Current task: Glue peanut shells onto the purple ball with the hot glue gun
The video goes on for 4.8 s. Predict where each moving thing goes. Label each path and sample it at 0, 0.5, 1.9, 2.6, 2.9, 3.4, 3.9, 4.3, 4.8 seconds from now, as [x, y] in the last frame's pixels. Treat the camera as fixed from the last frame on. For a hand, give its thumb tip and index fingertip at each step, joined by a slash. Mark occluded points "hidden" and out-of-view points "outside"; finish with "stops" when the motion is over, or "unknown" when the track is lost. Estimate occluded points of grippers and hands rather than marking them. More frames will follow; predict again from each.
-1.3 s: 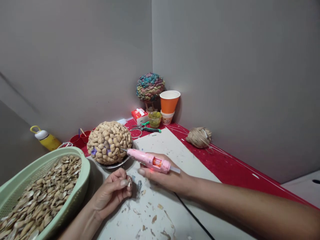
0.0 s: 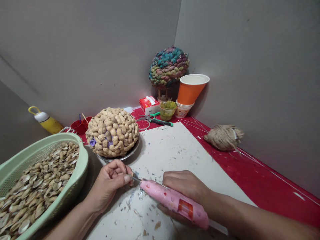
right hand: [159, 202]/[173, 202] [160, 199]/[175, 201] [165, 190]/[177, 198] [165, 193]/[176, 198] [165, 193]/[177, 200] [165, 193]/[178, 201] [166, 193]/[178, 200] [167, 192]/[178, 201] [166, 196]/[178, 201]

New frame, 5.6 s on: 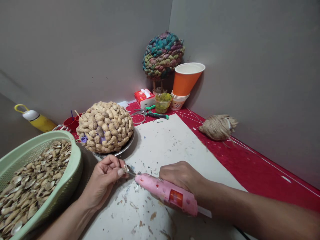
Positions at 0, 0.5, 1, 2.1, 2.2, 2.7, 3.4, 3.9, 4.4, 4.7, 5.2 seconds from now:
pink hot glue gun: [166, 193] [167, 185] [173, 138] [122, 112] [122, 112] [121, 113] [119, 114] [118, 115] [118, 116] [118, 117] [117, 119]
peanut shell piece: [126, 169] [125, 169] [119, 206] [70, 145] [72, 145] [75, 143] stops
left hand: [125, 170]/[117, 170] [124, 169]/[116, 170] [117, 212]/[106, 199] [72, 142]/[64, 145] [74, 142]/[66, 144] [76, 139]/[76, 144] [77, 141]/[76, 143] [76, 138]/[78, 145] [79, 142]/[75, 145] [78, 142]/[71, 146] [79, 138]/[67, 145]
right hand: [162, 187]/[174, 192] [164, 181]/[174, 187] [152, 146]/[163, 156] [109, 120]/[108, 120] [109, 121]/[108, 120] [109, 121]/[111, 122] [109, 122]/[109, 122] [108, 122]/[108, 124] [108, 123]/[109, 125] [110, 124]/[110, 125] [109, 125]/[108, 127]

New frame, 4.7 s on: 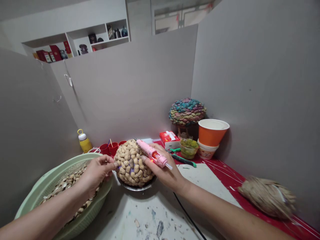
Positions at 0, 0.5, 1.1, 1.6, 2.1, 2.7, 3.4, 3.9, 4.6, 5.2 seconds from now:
left hand: [121, 164]/[113, 166] [122, 162]/[111, 164] [116, 163]/[113, 167] [114, 164]/[108, 167] [111, 168]/[110, 165] [113, 168]/[116, 166] [114, 167]/[118, 163] [114, 167]/[119, 162] [113, 163]/[110, 156] [104, 163]/[103, 159]
right hand: [145, 157]/[145, 158] [144, 158]/[143, 159] [143, 160]/[142, 158] [143, 161]/[138, 153] [142, 162]/[139, 153] [142, 162]/[139, 156] [143, 162]/[140, 157] [143, 162]/[140, 156] [143, 162]/[141, 158] [143, 161]/[139, 156]

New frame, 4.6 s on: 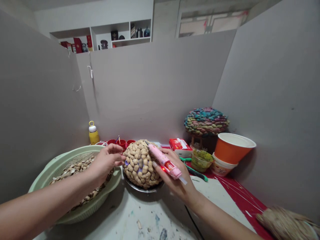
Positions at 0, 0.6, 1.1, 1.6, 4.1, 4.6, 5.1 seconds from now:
pink hot glue gun: [165, 161] [166, 160] [180, 165] [182, 166] [175, 152] [173, 154] [177, 152]
left hand: [125, 158]/[122, 150] [117, 156]/[116, 152] [125, 175]/[137, 179] [150, 223]/[144, 225] [131, 190]/[128, 183] [136, 201]/[128, 211] outside
right hand: [156, 163]/[154, 159] [156, 162]/[153, 156] [158, 167]/[155, 164] [161, 168]/[160, 168] [163, 153]/[163, 150] [163, 153]/[163, 154] [165, 152]/[165, 152]

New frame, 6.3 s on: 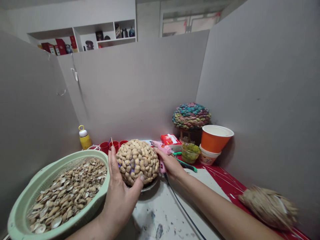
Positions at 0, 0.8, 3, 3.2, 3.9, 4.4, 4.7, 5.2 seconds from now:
pink hot glue gun: [163, 151] [165, 148] hidden [171, 143] [174, 141] [172, 141] [170, 142] [174, 138]
purple ball covered in peanut shells: [138, 163] [141, 163] [143, 163] [146, 163] [146, 163] [143, 162] stops
left hand: [137, 174]/[113, 146] [136, 189]/[117, 166] [137, 187]/[120, 163] [136, 183]/[121, 161] [134, 182]/[123, 159] [134, 180]/[120, 157] [133, 180]/[119, 158] [136, 180]/[118, 156]

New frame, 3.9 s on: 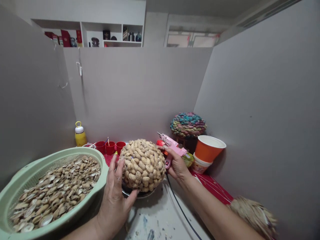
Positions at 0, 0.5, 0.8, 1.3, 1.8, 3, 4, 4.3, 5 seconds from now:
pink hot glue gun: [172, 147] [170, 146] [167, 147] [172, 144] [197, 136] outside [264, 129] [289, 129] outside
purple ball covered in peanut shells: [142, 165] [141, 164] [139, 164] [141, 162] [151, 160] [183, 140] [139, 122] [126, 110] [129, 103]
left hand: [130, 184]/[122, 159] [129, 182]/[119, 157] [128, 182]/[117, 158] [132, 182]/[116, 156] [139, 182]/[114, 151] [129, 150]/[133, 131] [115, 141]/[134, 131] [106, 134]/[132, 125] [126, 137]/[135, 119]
right hand: [164, 146]/[159, 148] [162, 146]/[158, 148] [158, 145]/[153, 145] [161, 143]/[157, 143] [183, 134]/[173, 133] outside/[288, 108] [247, 124]/[228, 120] [269, 120]/[248, 117] [305, 116]/[276, 112]

